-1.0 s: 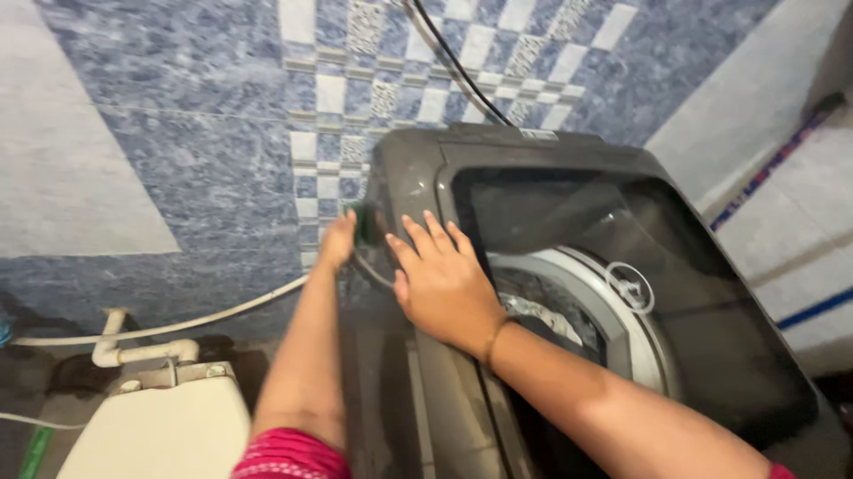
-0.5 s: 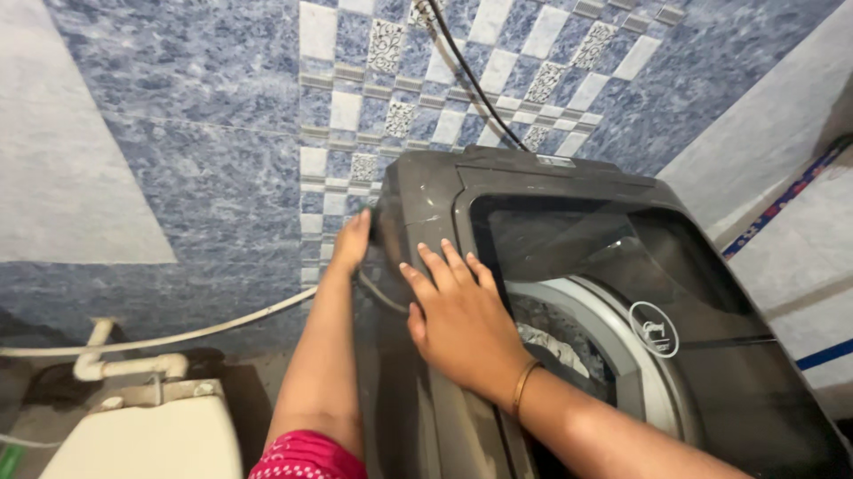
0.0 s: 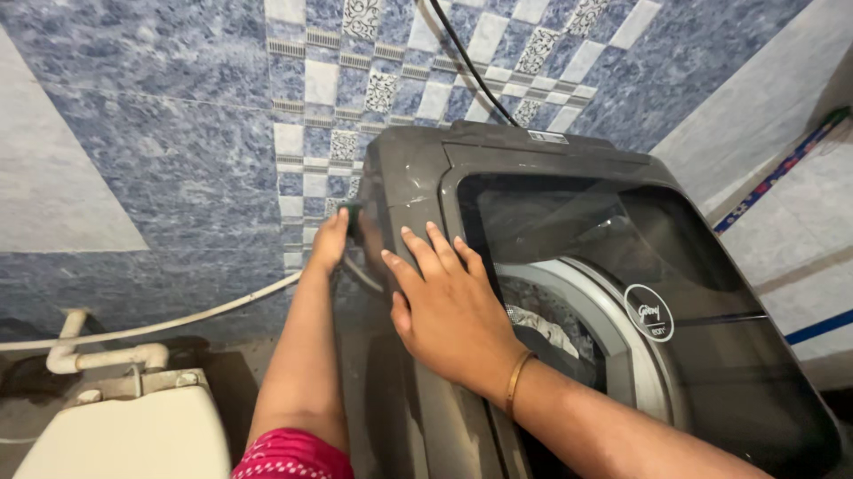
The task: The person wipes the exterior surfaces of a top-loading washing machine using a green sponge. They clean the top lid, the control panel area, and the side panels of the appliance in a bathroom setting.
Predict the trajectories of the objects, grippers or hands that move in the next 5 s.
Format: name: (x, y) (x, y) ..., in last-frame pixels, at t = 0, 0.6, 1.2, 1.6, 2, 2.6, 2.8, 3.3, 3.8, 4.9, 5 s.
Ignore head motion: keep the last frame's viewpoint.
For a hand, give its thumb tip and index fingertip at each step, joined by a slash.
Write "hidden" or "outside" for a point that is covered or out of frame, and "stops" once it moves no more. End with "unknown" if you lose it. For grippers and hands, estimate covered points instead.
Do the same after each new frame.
green sponge: (352, 218) (358, 197) (352, 214) (361, 183) (362, 166) (360, 159) (355, 214) (360, 194) (366, 171) (367, 177) (361, 209)
left hand: (344, 207)/(346, 213) (347, 186)/(354, 200) (345, 195)/(352, 204) (354, 173)/(360, 181) (352, 161)/(363, 170) (353, 152)/(367, 161) (352, 190)/(352, 199) (354, 176)/(357, 187) (356, 161)/(363, 171) (358, 167)/(366, 174) (354, 190)/(360, 197)
right hand: (399, 301)/(390, 254) (402, 298)/(393, 252) (405, 297)/(395, 252) (407, 299)/(397, 253) (407, 297)/(398, 251) (409, 300)/(399, 256) (409, 302)/(399, 259) (412, 299)/(402, 255) stops

